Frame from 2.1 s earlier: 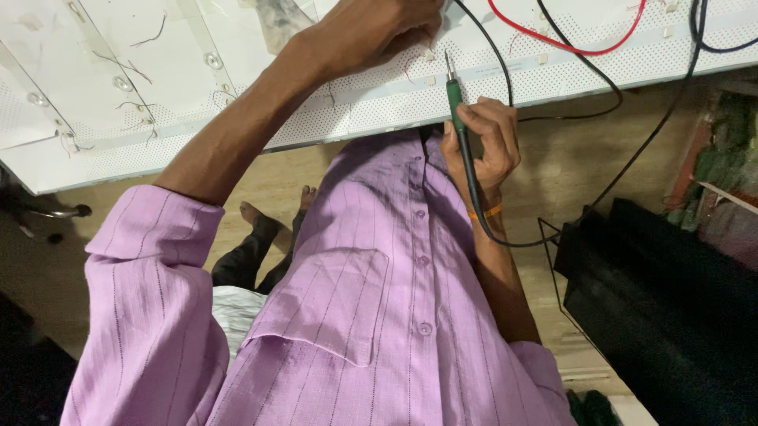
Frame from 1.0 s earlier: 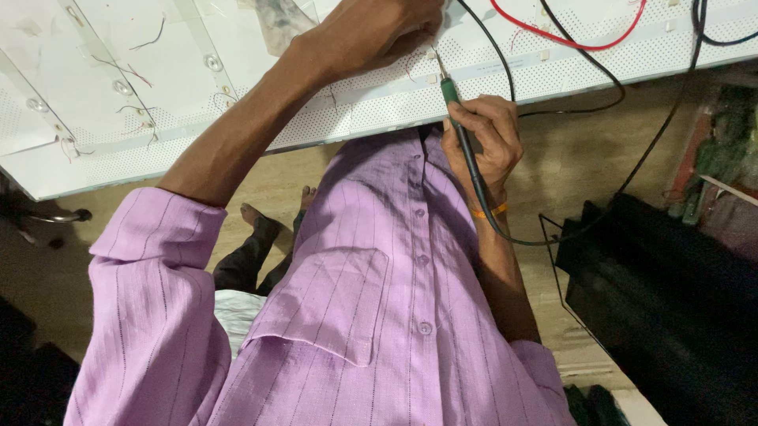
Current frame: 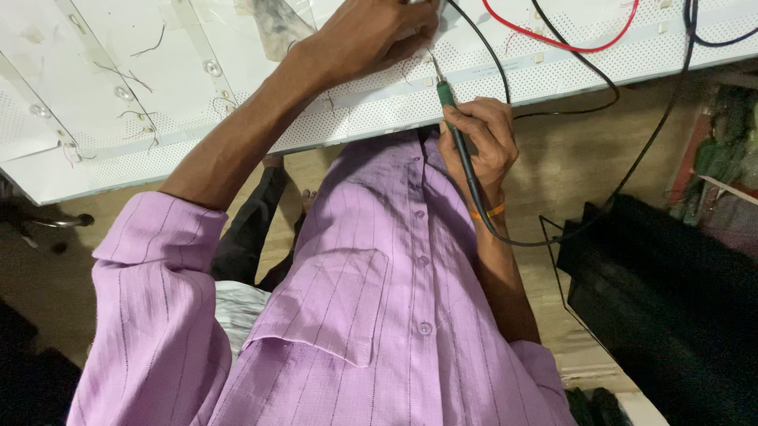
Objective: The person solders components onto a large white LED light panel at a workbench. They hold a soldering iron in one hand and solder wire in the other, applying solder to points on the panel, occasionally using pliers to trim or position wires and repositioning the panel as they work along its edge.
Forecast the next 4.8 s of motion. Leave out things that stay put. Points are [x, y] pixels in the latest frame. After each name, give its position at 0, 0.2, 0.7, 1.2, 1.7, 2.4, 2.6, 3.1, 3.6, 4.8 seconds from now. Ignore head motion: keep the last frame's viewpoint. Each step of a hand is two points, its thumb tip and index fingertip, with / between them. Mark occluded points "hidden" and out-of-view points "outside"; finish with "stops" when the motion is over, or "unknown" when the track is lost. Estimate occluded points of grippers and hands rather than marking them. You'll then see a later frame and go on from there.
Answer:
green-handled soldering iron: [449, 105] [450, 107] [456, 106] [460, 106] [528, 114] [614, 76] [648, 68] [729, 17] outside outside
small clear plastic bag of parts: [278, 27] [278, 27] [278, 27] [278, 27] [278, 27] [278, 27] [278, 27] [278, 27] [267, 11] [374, 5]
left hand: [427, 40]/[425, 30] [424, 41]/[423, 31] [423, 39]/[426, 25] [424, 42]/[420, 31] [381, 3]/outside [438, 67]/[430, 61] [440, 96]/[435, 85] [303, 52]/[299, 61] [308, 51]/[284, 47] [192, 10]/outside
right hand: [442, 121]/[446, 110] [442, 124]/[447, 111] [446, 123]/[459, 113] [452, 125]/[465, 113] [520, 132]/[538, 122] [606, 96]/[629, 79] [643, 91]/[669, 72] [728, 42]/outside [638, 14]/outside [606, 3]/outside

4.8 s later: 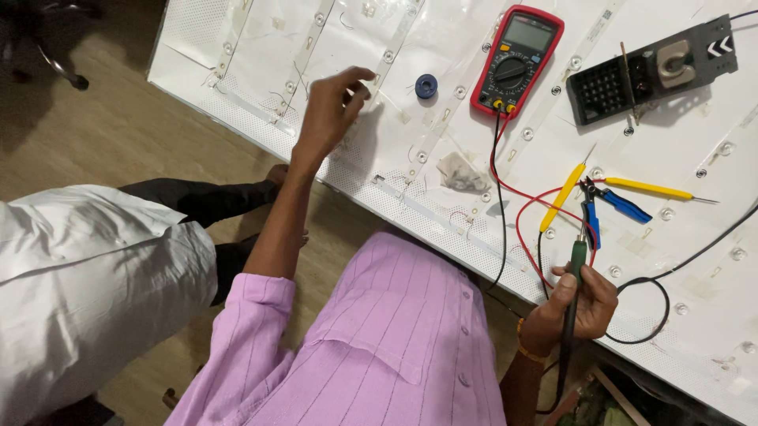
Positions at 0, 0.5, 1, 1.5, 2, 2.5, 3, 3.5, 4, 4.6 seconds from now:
green-handled soldering iron: [577, 263] [581, 267] [607, 293] [705, 346] [686, 384] [620, 343] [601, 338] [626, 354] [611, 351] outside
short thin wire piece: hidden hidden [342, 78] [642, 287] [634, 343] [593, 324] [581, 323] [582, 339] [583, 350] [553, 265]
left hand: [370, 98]/[375, 77] [348, 89]/[341, 86] [349, 77]/[341, 69] [635, 287]/[632, 280] [627, 341]/[623, 334] [584, 317]/[577, 318] [563, 324]/[549, 318] [571, 330]/[568, 328] [570, 343]/[562, 340] [558, 268]/[549, 266]
right hand: [572, 278]/[587, 272] [576, 280]/[592, 275] [601, 305]/[619, 300] [707, 385]/[718, 348] [652, 366]/[677, 380] [599, 331]/[623, 343] [576, 324]/[605, 342] [604, 339]/[632, 354] [593, 346]/[616, 352] outside

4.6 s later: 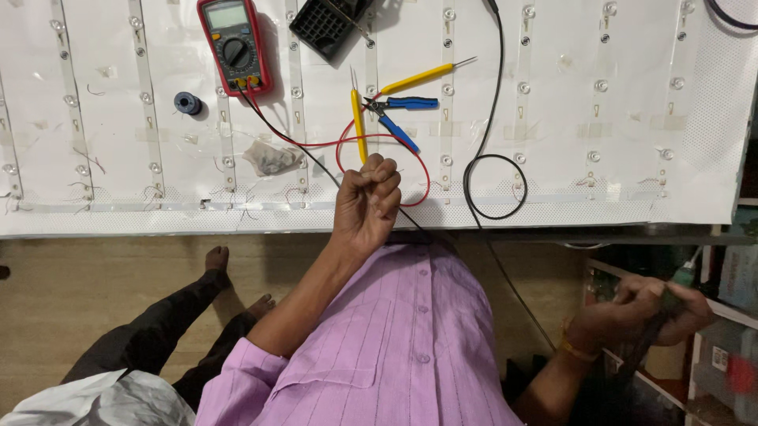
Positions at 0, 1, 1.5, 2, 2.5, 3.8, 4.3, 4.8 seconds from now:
green-handled soldering iron: [672, 298] [474, 231] [589, 254] [545, 256] [460, 211] [410, 111] [465, 174] [498, 223]
blue-handled cutting pliers: [392, 112] [392, 112] [392, 112] [392, 112] [392, 112] [389, 114] [439, 173] [468, 220]
short thin wire piece: [365, 178] [440, 243] [365, 177] [383, 186] [422, 216] [338, 178] [388, 167] [450, 198]
left hand: [368, 177]/[365, 181] [424, 239]/[422, 241] [365, 174]/[362, 178] [384, 184]/[382, 188] [395, 210]/[397, 214] [334, 185]/[335, 173] [378, 167]/[383, 167] [439, 197]/[445, 191]
right hand: [662, 285]/[661, 284] [451, 240]/[468, 237] [568, 258]/[584, 262] [518, 257]/[532, 254] [432, 223]/[450, 212] [387, 147]/[401, 119] [432, 185]/[460, 173] [444, 231]/[487, 222]

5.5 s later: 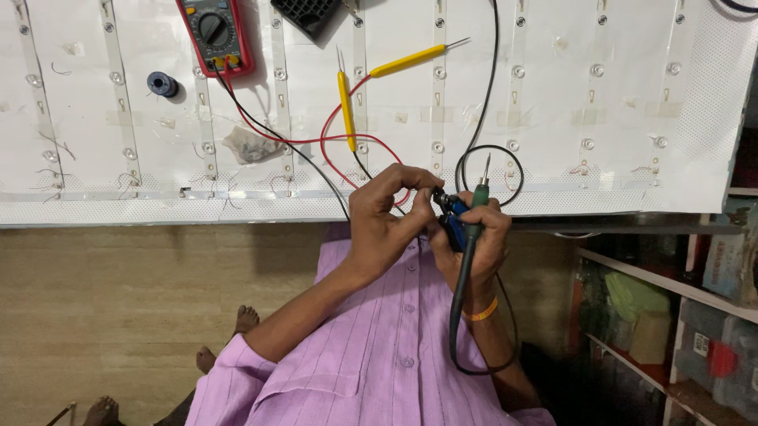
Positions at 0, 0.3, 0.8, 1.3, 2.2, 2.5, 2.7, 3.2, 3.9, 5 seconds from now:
green-handled soldering iron: [477, 212] [487, 228] [509, 207] [491, 200] [480, 186] [478, 195] [462, 205] [454, 213] [440, 217] [412, 133]
blue-handled cutting pliers: [454, 217] [462, 235] [484, 214] [471, 212] [462, 199] [461, 209] [447, 222] [440, 230] [422, 236] [404, 142]
short thin wire piece: [434, 192] [418, 194] [430, 179] [443, 197] [439, 182] [428, 187] [427, 198] [423, 211] [407, 219] [284, 166]
left hand: [426, 192]/[430, 183] [404, 186]/[402, 183] [423, 188]/[423, 175] [433, 197]/[435, 186] [427, 186]/[432, 173] [416, 191]/[418, 184] [415, 201]/[424, 190] [417, 217]/[423, 207] [401, 221]/[391, 220] [281, 172]/[279, 165]
right hand: [430, 222]/[470, 213] [444, 226]/[490, 231] [466, 208]/[504, 212] [445, 205]/[487, 205] [449, 188]/[479, 175] [439, 199]/[471, 194] [425, 218]/[455, 208] [417, 228]/[446, 217] [402, 231]/[433, 223] [387, 148]/[402, 129]

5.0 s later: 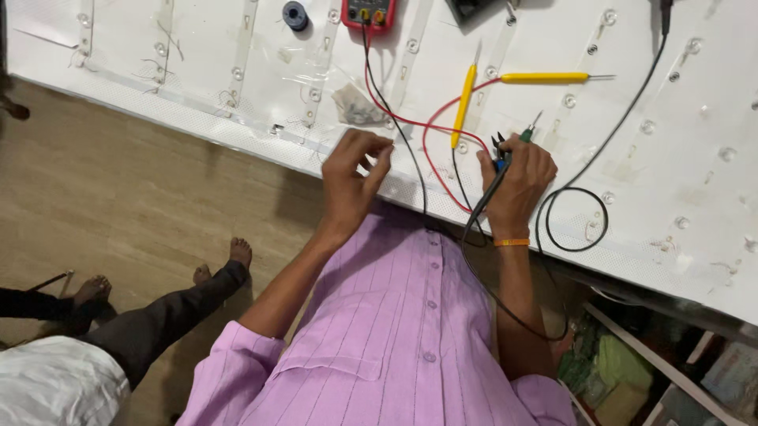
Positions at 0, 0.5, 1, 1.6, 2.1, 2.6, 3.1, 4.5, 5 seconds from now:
green-handled soldering iron: [514, 151] [334, 50] [353, 82] [575, 217] [590, 129] [622, 170] [574, 193] [563, 179] [563, 179]
blue-handled cutting pliers: [502, 157] [517, 162] stops
blue solder spool: [295, 15] [295, 15] [343, 74] [560, 210] [574, 130] [581, 125] stops
short thin wire piece: [392, 146] [278, 77] [392, 138] [530, 213] [522, 183] [524, 145] [526, 142] [534, 139] [533, 137]
left hand: [388, 150]/[388, 143] [272, 76]/[272, 79] [329, 115]/[332, 103] [514, 221]/[516, 221] [518, 187]/[514, 187] [518, 151]/[520, 141] [521, 145]/[519, 137] [531, 143]/[527, 134] [530, 141]/[526, 134]
right hand: [481, 156]/[506, 144] [316, 75]/[324, 63] [339, 107]/[340, 81] [549, 225]/[571, 218] [580, 144]/[587, 131] [599, 180]/[596, 168] [561, 186]/[580, 177] [549, 176]/[561, 166] [551, 176]/[563, 165]

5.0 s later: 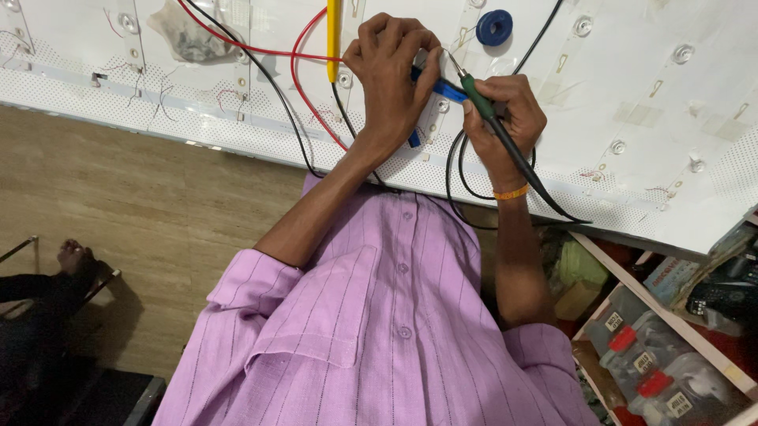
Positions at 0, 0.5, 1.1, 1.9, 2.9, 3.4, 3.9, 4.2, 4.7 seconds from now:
green-handled soldering iron: [481, 103] [478, 102] [476, 100] [476, 99] [524, 124] [540, 169] [488, 146] [509, 123] [499, 115]
short thin wire piece: [443, 49] [441, 48] [442, 47] [442, 47] [430, 46] [455, 94] [441, 116] [448, 120] [425, 107]
left hand: [440, 54]/[434, 44] [439, 54]/[433, 44] [439, 52]/[432, 42] [440, 52]/[432, 43] [424, 54]/[419, 44] [447, 103]/[445, 81] [435, 107]/[428, 88] [435, 128]/[438, 100] [415, 108]/[416, 101]
right hand: [469, 99]/[480, 84] [465, 98]/[476, 83] [465, 97]/[474, 81] [464, 98]/[475, 82] [511, 127]/[533, 114] [475, 171]/[522, 174] [438, 135]/[473, 149] [451, 129]/[494, 131] [445, 126]/[484, 119]

